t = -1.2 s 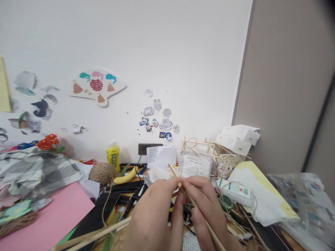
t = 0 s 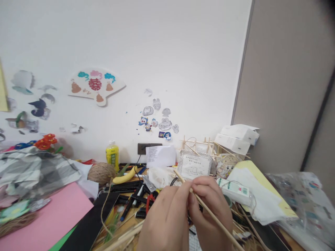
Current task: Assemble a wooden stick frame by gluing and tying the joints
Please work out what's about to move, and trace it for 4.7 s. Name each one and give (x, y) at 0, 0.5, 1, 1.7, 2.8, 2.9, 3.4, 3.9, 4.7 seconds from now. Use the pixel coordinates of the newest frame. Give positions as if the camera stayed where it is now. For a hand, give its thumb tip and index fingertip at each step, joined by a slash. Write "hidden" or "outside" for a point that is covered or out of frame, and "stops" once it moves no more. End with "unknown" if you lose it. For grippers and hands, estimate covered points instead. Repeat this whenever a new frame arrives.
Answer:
left hand: (184, 204)/(191, 182) (182, 203)/(191, 181) (180, 202)/(190, 181) (178, 201)/(189, 180) (177, 202)/(187, 180) (177, 201)/(187, 179) (180, 203)/(190, 181) stops

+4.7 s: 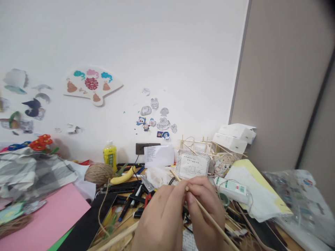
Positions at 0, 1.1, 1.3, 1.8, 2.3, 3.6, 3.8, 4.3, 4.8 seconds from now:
wooden stick frame: (194, 198) (186, 192) (185, 190) (184, 191) (184, 192) (183, 192) (183, 192) (183, 193) (194, 198)
left hand: (177, 202)/(188, 181) (177, 195)/(183, 179) (175, 189)/(183, 177) (176, 190)/(183, 180) (173, 191)/(182, 181) (175, 195)/(180, 179) (174, 193)/(179, 177) (175, 196)/(181, 180) (179, 202)/(188, 181)
right hand: (193, 193)/(184, 193) (189, 196)/(179, 182) (188, 196)/(181, 177) (188, 198)/(180, 183) (188, 198)/(180, 183) (188, 200)/(179, 184) (188, 200)/(179, 185) (188, 201)/(180, 186) (189, 189)/(185, 194)

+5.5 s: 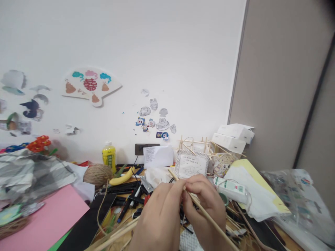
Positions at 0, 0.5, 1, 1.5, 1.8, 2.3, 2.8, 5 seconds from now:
wooden stick frame: (192, 198) (186, 194) (181, 192) (180, 188) (179, 189) (181, 187) (183, 186) (186, 186)
left hand: (177, 200)/(186, 180) (172, 196)/(182, 179) (171, 191)/(179, 178) (173, 189)/(178, 176) (171, 189)/(177, 177) (167, 188)/(178, 180) (175, 202)/(188, 196) (176, 208)/(185, 203)
right hand: (187, 189)/(185, 196) (187, 195)/(179, 187) (182, 197)/(174, 185) (185, 193)/(178, 177) (179, 196)/(176, 176) (195, 193)/(185, 178) (190, 198)/(182, 189) (187, 202)/(185, 195)

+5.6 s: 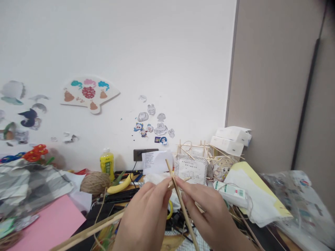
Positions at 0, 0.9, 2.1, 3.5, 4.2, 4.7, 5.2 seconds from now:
left hand: (166, 192)/(172, 180) (167, 192)/(171, 180) (165, 192)/(170, 189) stops
right hand: (186, 197)/(173, 178) (181, 197)/(168, 176) (181, 205)/(168, 180) (182, 207)/(167, 182) (181, 207)/(167, 182) stops

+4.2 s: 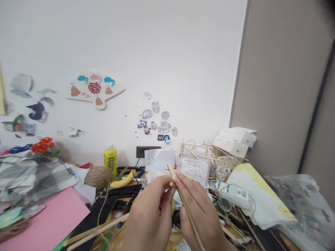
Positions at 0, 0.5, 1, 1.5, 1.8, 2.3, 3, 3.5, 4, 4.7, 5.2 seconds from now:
left hand: (171, 189)/(177, 187) (169, 188)/(176, 187) (170, 188)/(176, 186) (169, 188)/(175, 185) (169, 189)/(175, 186) (169, 188)/(178, 178) (169, 186)/(177, 184) (171, 187)/(176, 176) (169, 186)/(174, 176) stops
right hand: (187, 204)/(174, 179) (187, 206)/(174, 180) (187, 207)/(174, 181) (187, 208)/(174, 181) (187, 208)/(174, 181) (188, 199)/(174, 175) (187, 201)/(173, 177) (190, 191)/(177, 178) (190, 192)/(178, 178) (190, 194)/(176, 180) (188, 195)/(176, 179)

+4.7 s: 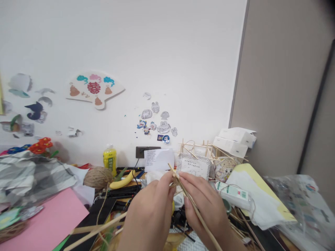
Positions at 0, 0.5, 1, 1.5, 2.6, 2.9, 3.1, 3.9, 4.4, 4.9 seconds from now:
wooden stick frame: (183, 188) (184, 189) (185, 190) (179, 192) (178, 192) (181, 190) (180, 190) (181, 189) (180, 191) (178, 193)
right hand: (191, 195)/(176, 180) (188, 196)/(176, 179) (189, 196)/(176, 180) (186, 199)/(174, 183) (184, 200)/(172, 184) (189, 196)/(178, 181) (188, 197)/(176, 182) (188, 194)/(175, 179) (185, 198)/(174, 181) (182, 201)/(173, 184)

